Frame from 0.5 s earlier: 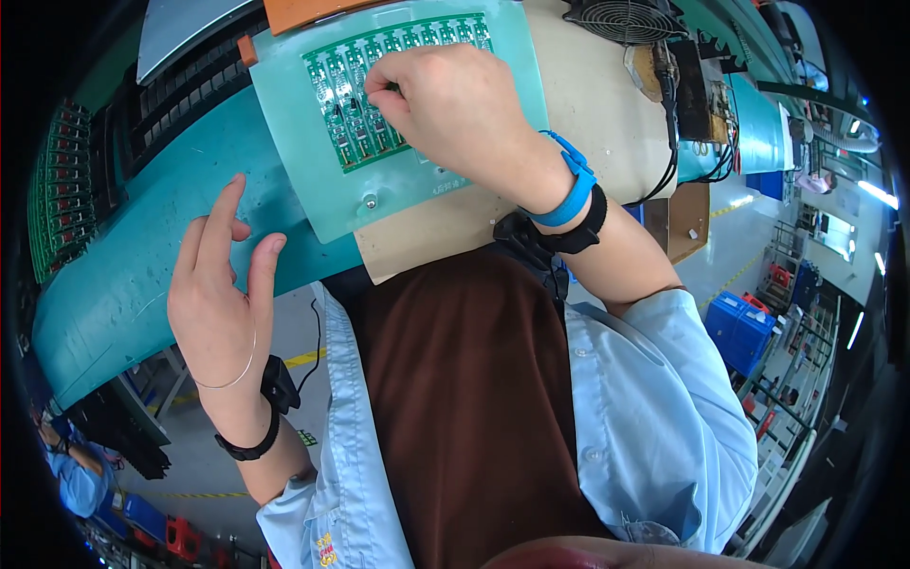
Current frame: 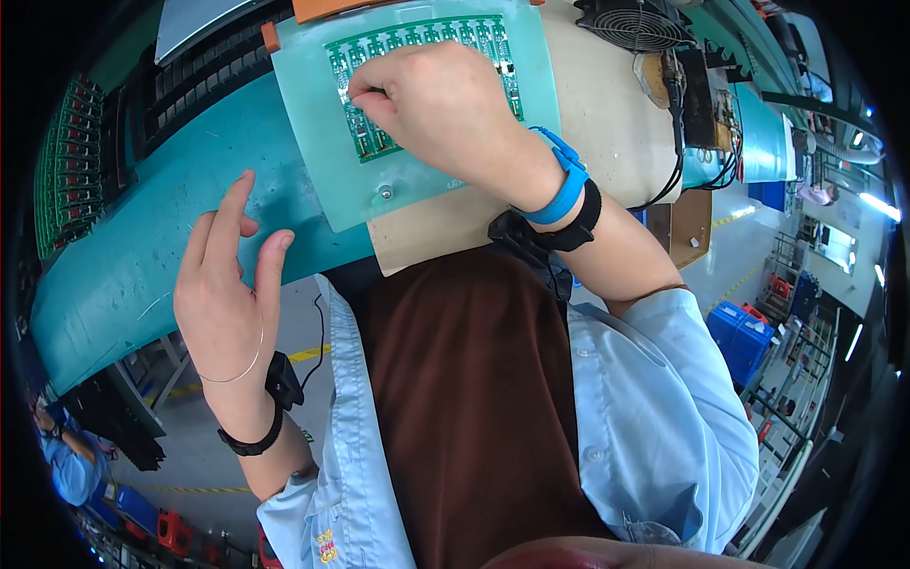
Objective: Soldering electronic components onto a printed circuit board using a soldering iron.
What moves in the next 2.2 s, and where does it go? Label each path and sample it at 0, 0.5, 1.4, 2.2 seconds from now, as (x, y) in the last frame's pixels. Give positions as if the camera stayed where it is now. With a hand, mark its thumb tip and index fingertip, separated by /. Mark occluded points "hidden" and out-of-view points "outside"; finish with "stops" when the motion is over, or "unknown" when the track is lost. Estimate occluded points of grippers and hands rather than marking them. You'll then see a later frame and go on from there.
orange hinged fixture lid: (355, 4) (355, 4) outside (407, 87)
left hand: (278, 232)/(249, 172) (260, 155)/(246, 94) outside (348, 179)/(352, 135)
right hand: (373, 94)/(366, 92) (396, 80)/(392, 57) (538, 92)/(529, 71) (521, 128)/(533, 100)

